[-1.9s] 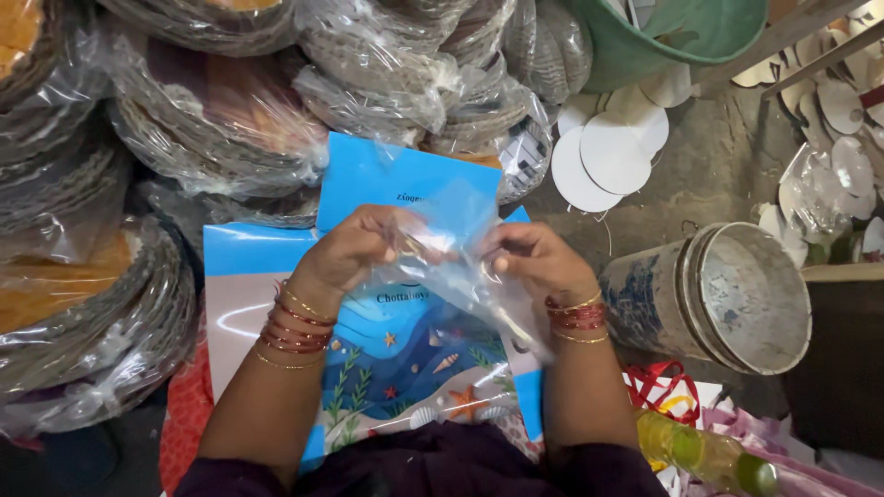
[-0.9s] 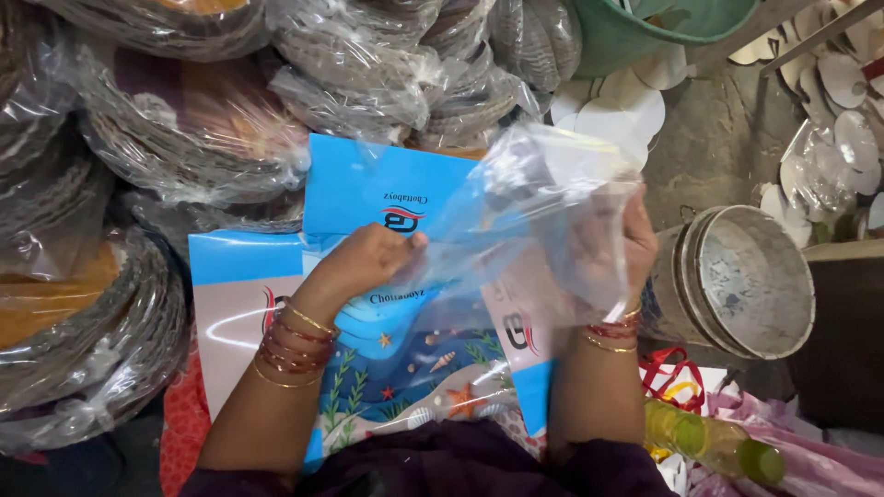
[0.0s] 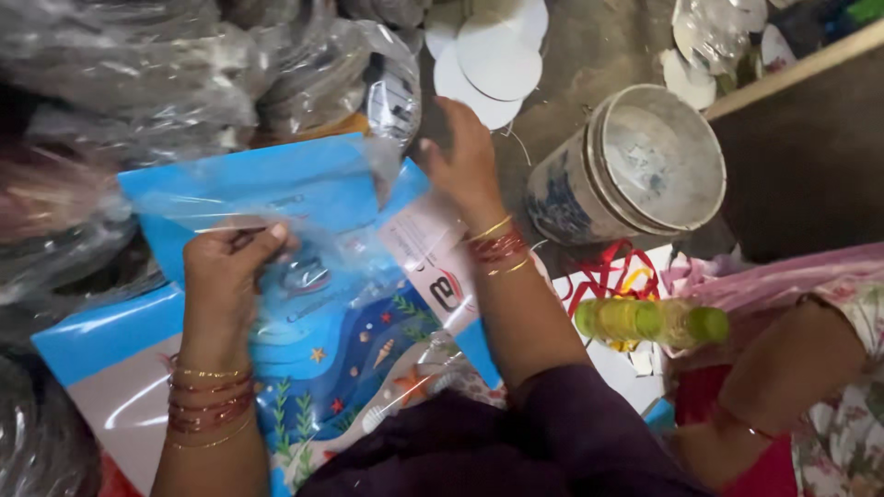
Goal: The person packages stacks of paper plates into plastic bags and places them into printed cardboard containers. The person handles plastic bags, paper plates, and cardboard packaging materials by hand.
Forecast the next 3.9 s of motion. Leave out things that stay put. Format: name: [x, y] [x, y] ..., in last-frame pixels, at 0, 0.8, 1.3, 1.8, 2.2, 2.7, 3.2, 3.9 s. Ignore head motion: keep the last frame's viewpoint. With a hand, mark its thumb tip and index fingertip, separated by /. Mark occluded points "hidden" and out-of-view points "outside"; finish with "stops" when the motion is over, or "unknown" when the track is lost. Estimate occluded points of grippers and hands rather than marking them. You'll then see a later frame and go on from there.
clear plastic bag: [297, 235] [308, 237] [233, 200] [277, 220] [269, 277] [316, 258] [296, 269] [298, 280]
left hand: [282, 233]/[285, 225] [290, 256]/[285, 230] [76, 249]/[105, 225] [145, 283]/[142, 254] [270, 269]/[251, 262] [250, 272]/[263, 263] [226, 280]/[194, 262] [226, 288]/[213, 283]
right hand: [421, 143]/[433, 104] [305, 239]/[306, 229] [348, 160]/[343, 162] [387, 168]/[371, 167] [326, 287]/[292, 253] [422, 229]/[417, 227] [392, 235]/[401, 222] [441, 211]/[457, 175]

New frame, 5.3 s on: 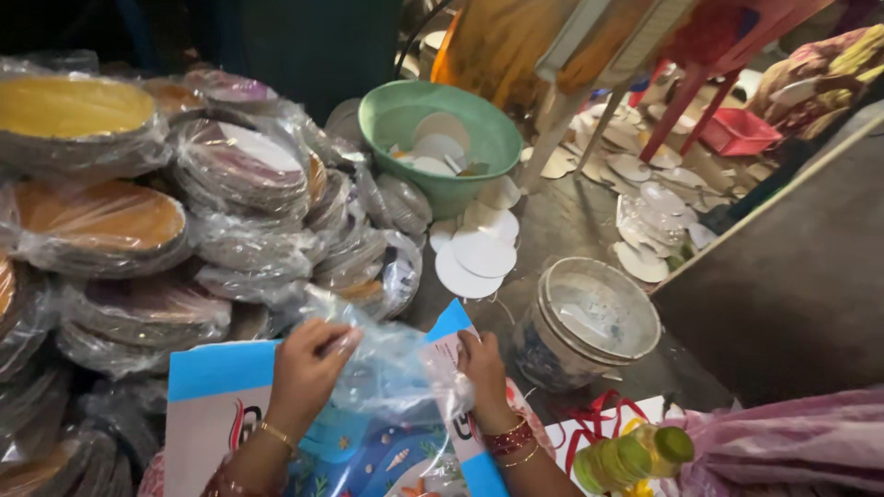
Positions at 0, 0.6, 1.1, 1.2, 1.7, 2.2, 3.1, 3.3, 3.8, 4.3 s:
clear plastic bag: [376, 362] [341, 316] [332, 322] [334, 324] [347, 251] [278, 276] [376, 279] [377, 287] [366, 278] [365, 275]
blue printed cardboard sheet: [345, 421] [329, 413] [331, 433] stops
left hand: [354, 337]/[347, 333] [309, 309]/[301, 313] [312, 324]/[305, 328] [314, 324]/[308, 326] [266, 260]/[267, 258] [203, 289]/[208, 293] [381, 335]/[363, 321] [366, 329]/[358, 318] [345, 319]/[329, 302] [341, 323]/[335, 315]
right hand: [464, 349]/[462, 332] [415, 311]/[415, 292] [364, 309]/[361, 283] [366, 315]/[360, 285] [405, 284]/[394, 281] [373, 329]/[370, 306] [384, 304]/[382, 282] [375, 305]/[378, 274] [363, 332]/[367, 303] [361, 330]/[374, 290]

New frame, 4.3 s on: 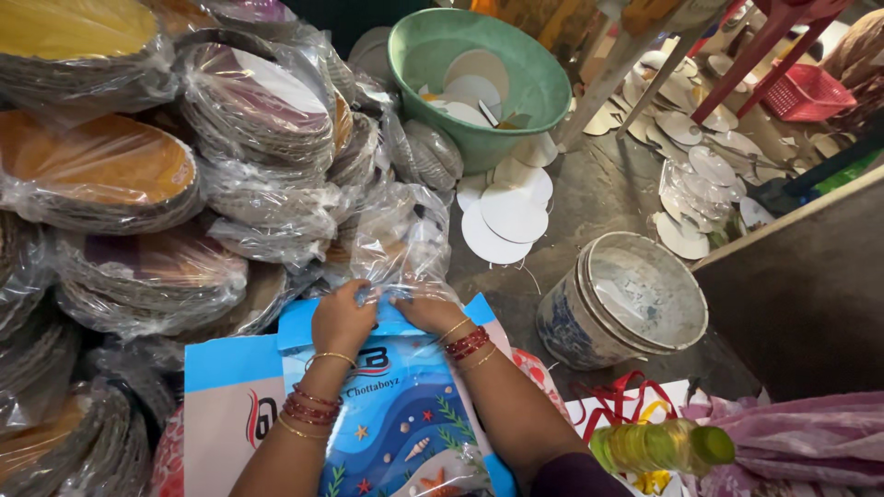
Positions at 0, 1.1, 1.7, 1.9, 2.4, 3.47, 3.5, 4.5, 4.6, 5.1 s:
left hand: [376, 295]/[369, 285] [380, 296]/[374, 290] [381, 296]/[373, 291] [380, 296]/[374, 291] [378, 298]/[372, 290] [360, 282]/[351, 277] [360, 282]/[351, 277] [356, 287]/[348, 278] stops
right hand: [392, 300]/[406, 258] [395, 303]/[408, 257] [395, 303]/[409, 257] [395, 303]/[408, 256] [394, 302]/[410, 257] [411, 376]/[371, 355] [413, 380]/[377, 364] [462, 251]/[445, 240] [490, 225]/[464, 227] [521, 237]/[494, 245]

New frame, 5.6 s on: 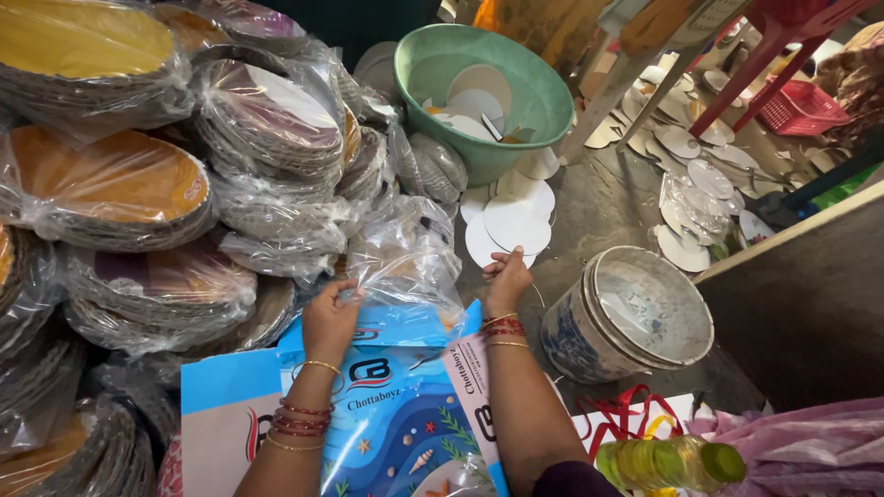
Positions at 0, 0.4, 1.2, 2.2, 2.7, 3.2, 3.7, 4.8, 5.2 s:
right hand: [521, 249]/[493, 257] [519, 250]/[493, 259] [519, 250]/[492, 259] [517, 251]/[491, 261] [517, 252]/[491, 262] [512, 248]/[485, 258] [583, 234]/[558, 234] [381, 264]/[392, 228] [402, 315]/[391, 289]

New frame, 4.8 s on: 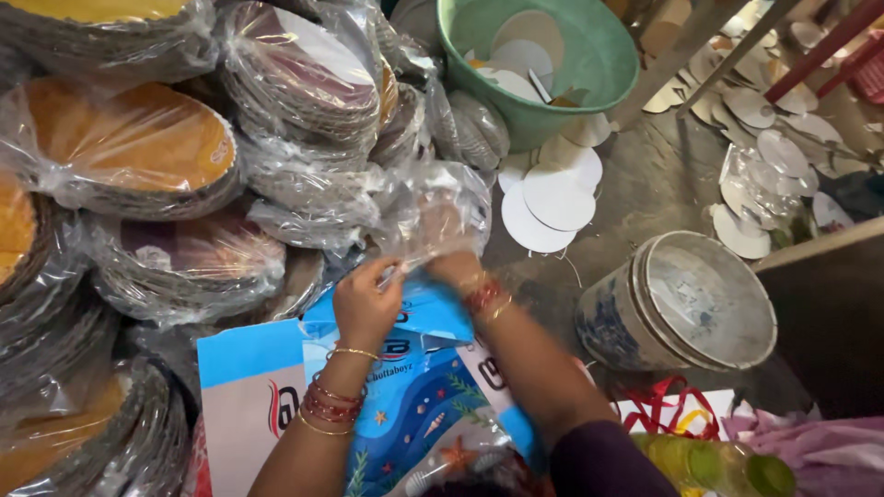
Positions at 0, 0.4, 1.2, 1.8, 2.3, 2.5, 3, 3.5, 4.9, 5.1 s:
clear plastic bag: [431, 221] [433, 243] [511, 260] [514, 233] [457, 251] [478, 253] [468, 257] [458, 258] [424, 252] [424, 254]
left hand: [402, 272]/[397, 258] [407, 276]/[397, 254] [410, 278]/[403, 261] [383, 265]/[378, 255] [468, 309]/[459, 295] [430, 294]/[425, 293] [487, 333]/[485, 280] [456, 317]/[473, 293] [403, 291]/[401, 277] [403, 291]/[401, 278]
right hand: [414, 229]/[429, 192] [434, 285]/[424, 258] [553, 218]/[468, 195] [592, 230]/[527, 184] [502, 258]/[462, 207] [504, 243]/[490, 195] [456, 260]/[471, 203] [457, 266]/[454, 246] [422, 286]/[415, 249] [422, 287]/[415, 250]

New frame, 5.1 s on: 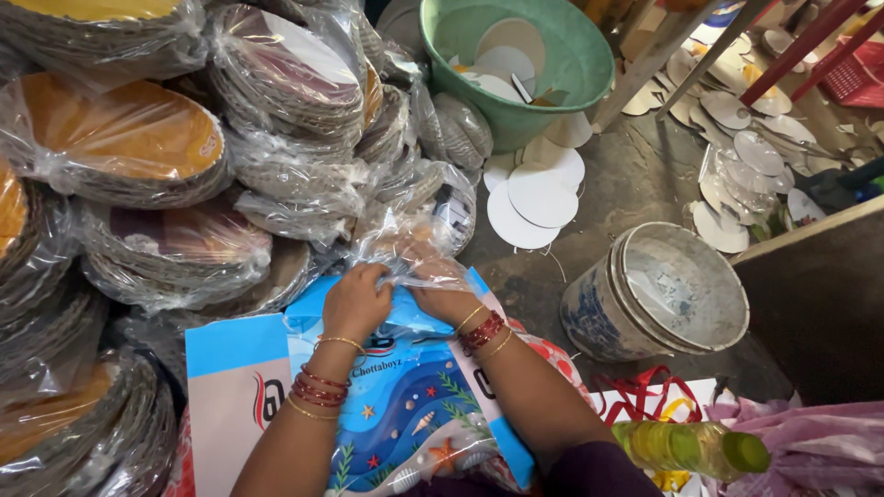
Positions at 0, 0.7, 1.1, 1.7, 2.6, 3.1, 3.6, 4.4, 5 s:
clear plastic bag: [407, 248] [408, 250] [408, 250] [408, 249] [406, 251] [420, 275] [421, 276] [395, 267] [404, 244]
stack of orange paper plates: hidden hidden hidden hidden hidden hidden outside [506, 396] [458, 353]
left hand: [387, 284]/[385, 272] [387, 285]/[385, 273] [388, 285]/[386, 273] [388, 285]/[386, 273] [387, 286]/[385, 274] [385, 275]/[382, 267] [390, 276]/[388, 267] [399, 263]/[394, 241] [419, 300]/[424, 290]
right hand: [407, 280]/[398, 244] [403, 281]/[395, 245] [402, 281]/[398, 246] [403, 281]/[397, 246] [403, 281]/[398, 246] [550, 158]/[542, 128] outside [518, 341]/[506, 275] [495, 326]/[477, 299]

